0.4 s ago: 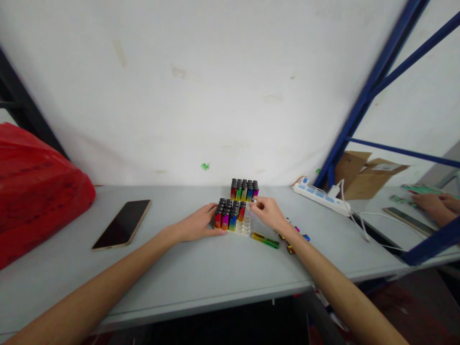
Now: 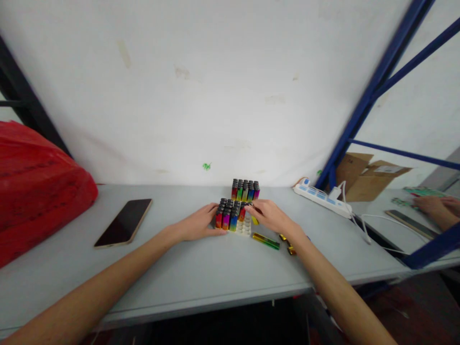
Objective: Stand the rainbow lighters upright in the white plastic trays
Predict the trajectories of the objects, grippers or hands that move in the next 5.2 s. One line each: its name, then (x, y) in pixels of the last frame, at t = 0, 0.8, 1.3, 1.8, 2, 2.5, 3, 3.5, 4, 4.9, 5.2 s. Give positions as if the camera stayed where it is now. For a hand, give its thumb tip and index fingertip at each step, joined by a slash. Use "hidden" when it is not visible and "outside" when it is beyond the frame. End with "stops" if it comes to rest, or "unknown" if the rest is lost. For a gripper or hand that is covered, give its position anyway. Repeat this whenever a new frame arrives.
gold-silver lighter: (253, 216) (242, 218) stops
yellow-green lighter: (266, 241) (266, 241) (266, 241) (266, 241) (261, 237) (264, 223) (257, 226) stops
magenta-gold lighter: (293, 251) (293, 251) (293, 251) hidden hidden hidden (275, 225) (286, 240) (279, 255) (258, 201) (264, 198)
magenta-gold lighter: (289, 234) (289, 234) (289, 234) (275, 230) (275, 227) (273, 221) (270, 212) stops
gold-silver lighter: (281, 227) (281, 227) (281, 227) (269, 222) (263, 218) (263, 209) stops
right hand: (243, 206)/(255, 218) (236, 216)/(249, 228) (266, 213)/(261, 208) (267, 236)/(261, 214) (258, 243)/(256, 215) (263, 213)/(259, 209) (279, 228)/(276, 223) (280, 215)/(279, 217) (281, 264)/(269, 248) (256, 191)/(255, 197) (259, 189)/(259, 198)

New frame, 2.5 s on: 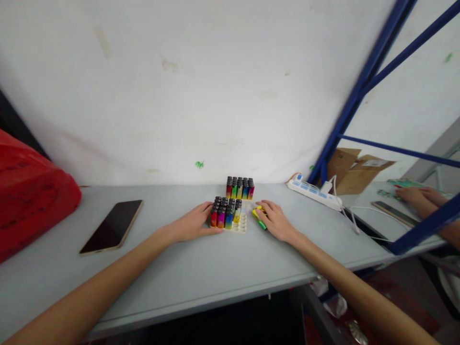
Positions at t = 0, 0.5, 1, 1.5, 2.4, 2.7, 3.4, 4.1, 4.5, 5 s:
magenta-gold lighter: hidden (270, 221) (281, 236) (275, 250) (253, 199) (259, 195) (253, 196) (239, 217) stops
right hand: (258, 210)/(255, 206) (274, 224)/(271, 219) (275, 211)/(274, 213) (276, 259)/(265, 244) (251, 189)/(250, 194) (254, 186)/(254, 196) (246, 194)/(251, 204) (234, 217)/(245, 221) (259, 196)/(262, 203) (265, 212)/(270, 212)

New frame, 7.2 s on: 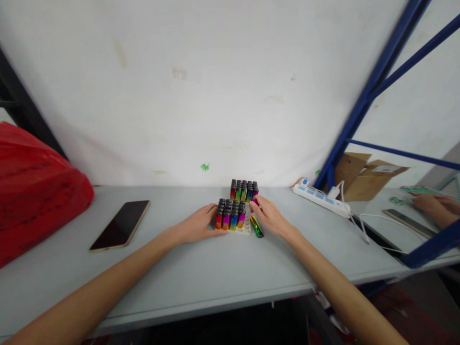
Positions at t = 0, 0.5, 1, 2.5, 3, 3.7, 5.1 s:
magenta-gold lighter: (256, 201) (251, 214) (244, 221) (239, 224) stops
blue-gold lighter: (272, 220) (272, 220) (272, 220) (272, 220) (272, 216) (266, 201) (255, 206)
right hand: (249, 203)/(253, 211) (245, 214)/(251, 221) (241, 216)/(252, 223) (257, 201)/(261, 212) (265, 220)/(269, 218) (256, 201)/(261, 205) (253, 201)/(250, 209)

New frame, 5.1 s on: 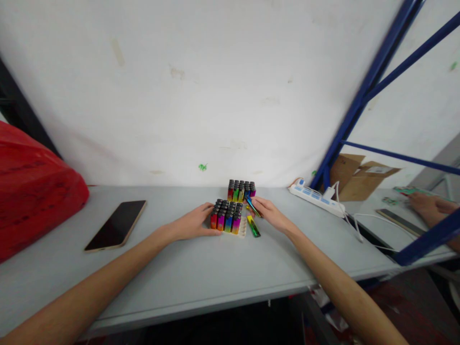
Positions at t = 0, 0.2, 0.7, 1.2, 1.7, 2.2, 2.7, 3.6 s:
blue-gold lighter: (252, 206) (249, 208) (246, 213) stops
gold-silver lighter: hidden hidden hidden (257, 211) (255, 201) (259, 197) (259, 203) (251, 214)
right hand: (250, 201)/(248, 209) (247, 206)/(248, 205) (245, 214)/(246, 213) (252, 211)/(253, 209) (255, 202)/(254, 196) (256, 193)/(256, 200) (253, 202)/(264, 212) (248, 206)/(255, 214)

